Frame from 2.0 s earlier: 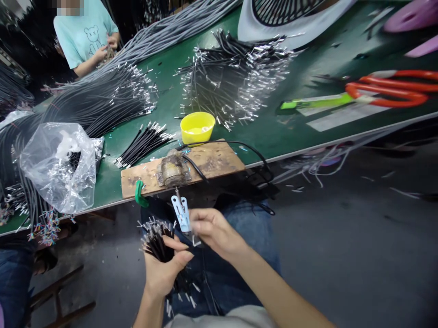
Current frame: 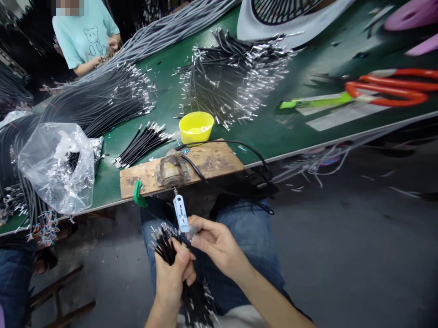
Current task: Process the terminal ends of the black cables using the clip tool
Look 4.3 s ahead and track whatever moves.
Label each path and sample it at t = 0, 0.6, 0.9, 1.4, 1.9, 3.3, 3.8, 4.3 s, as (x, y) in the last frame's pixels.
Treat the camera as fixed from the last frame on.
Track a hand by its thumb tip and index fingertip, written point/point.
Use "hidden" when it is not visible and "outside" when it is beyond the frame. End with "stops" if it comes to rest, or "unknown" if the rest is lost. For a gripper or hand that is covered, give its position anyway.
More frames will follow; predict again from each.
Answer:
bundle of short black cables: (174, 261) (165, 258) (162, 261) (165, 251) (166, 258) (163, 254) (177, 262) (185, 268)
left hand: (184, 245)/(185, 259) (185, 243)/(186, 249) (182, 247)/(179, 251) (188, 241)/(185, 246) (186, 242)/(187, 249) (183, 238)/(183, 240) (194, 245)/(191, 238) (199, 259)/(195, 261)
right hand: (188, 237)/(186, 239) (186, 235)/(180, 238) (182, 202)/(182, 217) (189, 190)/(178, 212) (187, 235)/(189, 246) (184, 197)/(168, 207) (193, 220)/(193, 225) (179, 257)/(179, 257)

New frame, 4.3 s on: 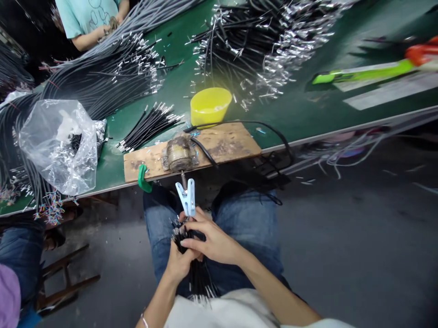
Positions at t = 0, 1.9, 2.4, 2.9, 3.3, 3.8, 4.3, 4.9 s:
bundle of short black cables: (186, 251) hidden hidden (164, 240) (168, 246) (172, 246) (173, 246) (162, 242)
small gray pad: hidden hidden hidden (194, 235) (200, 221) (201, 212) (197, 222) (205, 220)

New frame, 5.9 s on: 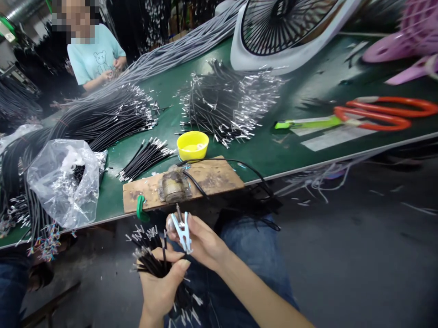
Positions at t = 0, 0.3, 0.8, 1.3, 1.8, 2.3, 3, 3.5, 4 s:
bundle of short black cables: (162, 269) (162, 268) (169, 279) (169, 277) (159, 271) (162, 276) (172, 283) (172, 283) (170, 278)
small gray pad: (170, 225) (180, 233) (198, 248) (188, 253) (174, 224) hidden hidden (195, 250) (194, 261)
left hand: (185, 259)/(184, 262) (185, 258)/(184, 261) (184, 270)/(180, 277) (193, 271)/(191, 273) (182, 259)/(180, 263) (186, 264)/(185, 267) (183, 263)/(185, 273) (184, 262)/(187, 279) (195, 270)/(195, 278)
right hand: (187, 217)/(170, 226) (186, 216)/(171, 231) (200, 274)/(190, 253) (198, 265)/(188, 267) (184, 215)/(172, 228) (197, 220)/(188, 231) (186, 246)/(187, 257) (187, 254)/(190, 261) (198, 264)/(193, 266)

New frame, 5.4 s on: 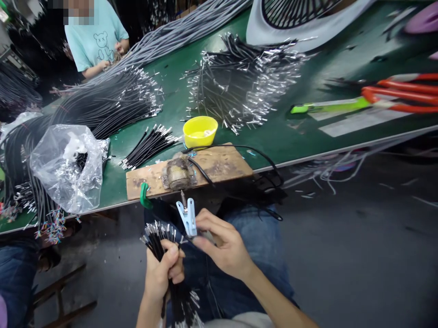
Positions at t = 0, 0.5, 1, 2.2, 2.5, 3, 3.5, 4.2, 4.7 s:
bundle of short black cables: (168, 264) (165, 262) (166, 251) (179, 263) (177, 269) (179, 268) (183, 267) (168, 262) (168, 256)
small gray pad: (207, 237) (204, 241) hidden (190, 244) (191, 239) (192, 241) (202, 237) (172, 206) hidden
left hand: (175, 246)/(179, 257) (185, 255)/(181, 255) (191, 241)/(185, 246) (196, 248)/(191, 235) (190, 250)/(188, 254) (187, 249)/(190, 258) (195, 250)/(197, 263) (190, 251)/(189, 254) (189, 243)/(190, 249)
right hand: (189, 236)/(188, 239) (189, 214)/(184, 225) (185, 193)/(184, 213) (181, 247)/(185, 251) (185, 240)/(186, 246) (193, 236)/(192, 251) (197, 236)/(199, 248) (191, 202)/(179, 214) (194, 198)/(172, 207)

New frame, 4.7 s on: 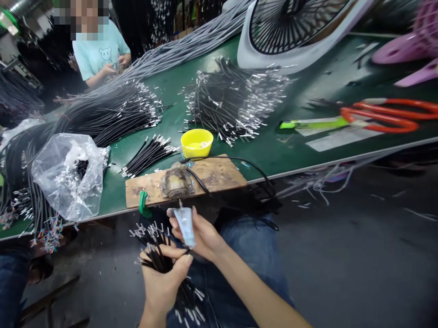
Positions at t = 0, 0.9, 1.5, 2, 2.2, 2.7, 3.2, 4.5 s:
bundle of short black cables: (166, 266) (172, 278) (174, 279) (169, 273) (170, 275) (173, 276) (169, 270) (171, 279)
small gray pad: hidden hidden hidden (199, 241) (199, 242) (199, 243) (197, 252) (196, 252)
left hand: (187, 253)/(188, 259) (184, 259)/(187, 271) (191, 261)/(187, 278) (189, 257)/(190, 263) (189, 256)/(188, 260) (186, 257)/(189, 273) (194, 265)/(191, 267) (185, 264)/(186, 280)
right hand: (192, 207)/(171, 216) (192, 245)/(192, 262) (191, 243)/(195, 255) (196, 235)/(196, 240) (194, 243)/(196, 252) (198, 244)/(196, 247) (193, 241)/(193, 248) (198, 251)/(197, 259)

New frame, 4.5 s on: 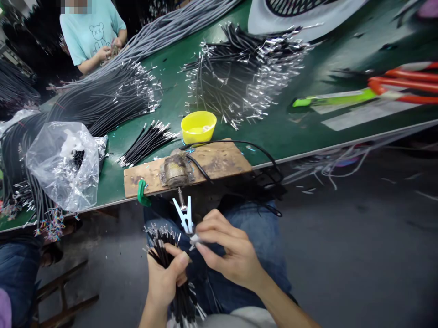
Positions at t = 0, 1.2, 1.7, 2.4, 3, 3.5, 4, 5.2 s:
bundle of short black cables: (170, 265) (172, 263) (159, 255) (162, 258) (172, 264) (172, 263) (173, 260) (161, 253)
small gray pad: (195, 241) (193, 239) (195, 229) (198, 216) (191, 244) (192, 240) (193, 237) hidden
left hand: (184, 251)/(185, 266) (185, 251)/(185, 257) (181, 244)/(181, 246) (185, 247)/(185, 246) (191, 251)/(187, 261) (185, 243)/(188, 254) (184, 245)/(188, 261) (185, 240)/(185, 243)
right hand: (197, 239)/(195, 247) (192, 240)/(190, 245) (184, 195)/(172, 212) (203, 211)/(194, 217) (181, 239)/(192, 254) (188, 232)/(189, 244) (188, 236)/(189, 243) (179, 192)/(186, 210)

